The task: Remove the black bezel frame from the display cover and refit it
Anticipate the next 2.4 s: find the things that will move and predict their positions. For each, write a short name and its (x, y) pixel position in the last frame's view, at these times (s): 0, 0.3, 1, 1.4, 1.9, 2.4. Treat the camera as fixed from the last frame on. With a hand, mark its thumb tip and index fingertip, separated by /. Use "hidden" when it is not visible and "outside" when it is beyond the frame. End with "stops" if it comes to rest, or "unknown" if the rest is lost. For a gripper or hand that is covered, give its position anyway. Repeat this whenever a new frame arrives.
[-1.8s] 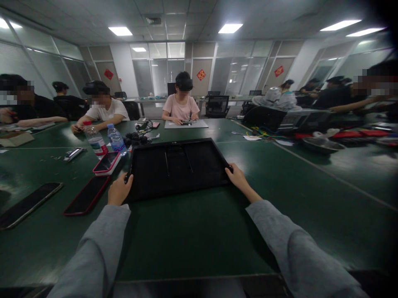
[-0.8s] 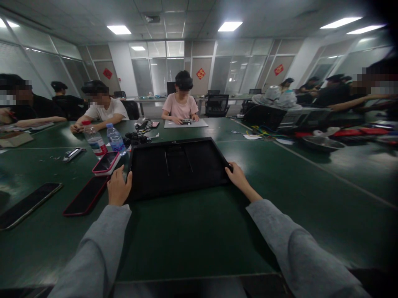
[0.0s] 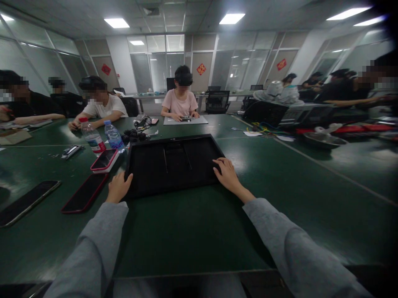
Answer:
right hand: (216, 168)/(213, 161) (219, 166)/(219, 158) (219, 167)/(218, 160) (220, 167)/(220, 159) (225, 166)/(225, 159) (225, 166)/(225, 159)

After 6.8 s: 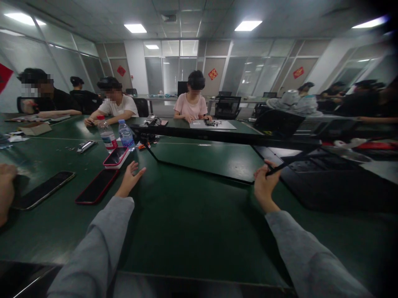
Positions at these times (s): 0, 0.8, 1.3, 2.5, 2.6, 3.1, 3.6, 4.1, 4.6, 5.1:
black bezel frame: (211, 151) (187, 154) (181, 163) (182, 171) (181, 171) (181, 171) (181, 171) (181, 172) (183, 155) (181, 149)
left hand: (144, 168)/(135, 161) (139, 165)/(143, 170) (138, 169)/(138, 173) (139, 176)/(135, 174) (139, 176)/(135, 173) (138, 176)/(136, 174) (137, 176)/(135, 174) (137, 175)/(135, 173) (134, 167)/(128, 160) (126, 167)/(117, 159)
right hand: (264, 165)/(266, 161) (234, 167)/(233, 170) (228, 168)/(229, 171) (229, 173)/(227, 173) stops

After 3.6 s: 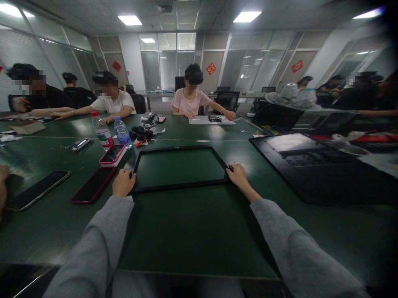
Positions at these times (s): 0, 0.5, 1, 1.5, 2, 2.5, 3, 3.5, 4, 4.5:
black bezel frame: (179, 168) (179, 168) (180, 151) (179, 145) (180, 146) stops
left hand: (135, 173)/(132, 171) (134, 173)/(132, 171) (130, 164)/(124, 157) (122, 164)/(112, 157) (126, 164)/(116, 157) (127, 164)/(117, 156) (127, 163)/(121, 157) (127, 164)/(121, 157) (130, 165)/(124, 160) (131, 166)/(126, 160)

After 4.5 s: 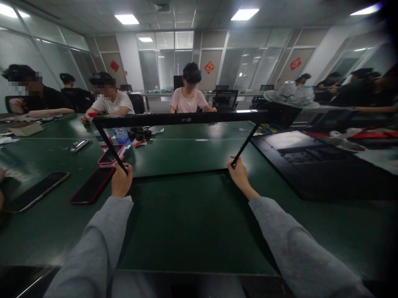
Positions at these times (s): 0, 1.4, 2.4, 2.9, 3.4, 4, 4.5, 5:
black bezel frame: (180, 148) (180, 147) (180, 147) (181, 147) (181, 146) (177, 153) (179, 163) (179, 166)
left hand: (130, 166)/(125, 160) (133, 171)/(126, 159) (135, 171)/(127, 160) (135, 172)/(127, 159) (135, 170)/(127, 160) (129, 166)/(127, 163) (133, 173)/(131, 171) (133, 173)/(131, 170)
right hand: (227, 161)/(230, 157) (228, 162)/(230, 158) (227, 163)/(229, 159) (228, 164)/(229, 160) (227, 163)/(229, 160) (228, 163)/(230, 159) (227, 168)/(227, 165) (226, 167)/(226, 165)

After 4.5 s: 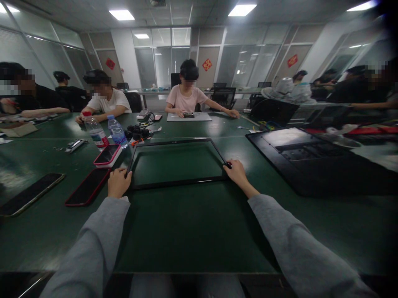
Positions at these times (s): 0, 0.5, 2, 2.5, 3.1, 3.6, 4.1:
left hand: (130, 173)/(128, 171) (131, 173)/(128, 170) (136, 171)/(136, 170) (132, 171)/(131, 172) (138, 172)/(141, 167) (154, 180)/(153, 174) (155, 185)/(153, 176)

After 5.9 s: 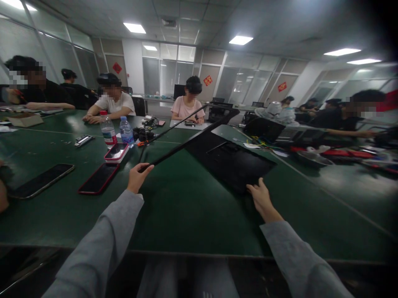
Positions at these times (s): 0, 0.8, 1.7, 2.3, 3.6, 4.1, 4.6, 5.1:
black bezel frame: (187, 136) (187, 153) (185, 157) (186, 157) (182, 162) stops
black display cover: (228, 160) (186, 158) (186, 158) (187, 158) (184, 162) stops
left hand: (153, 166)/(149, 165) (158, 174)/(153, 171) (158, 177)/(156, 173) (155, 175)/(154, 174) (140, 169)/(135, 166) (140, 169)/(135, 168) (139, 166)/(132, 162) (167, 171)/(164, 163)
right hand: (246, 184)/(257, 174) (230, 162)/(228, 160) (225, 168)/(226, 162) (226, 166)/(226, 161) (225, 167)/(224, 163) (225, 168)/(223, 163) (225, 169)/(223, 163) (213, 170)/(212, 159)

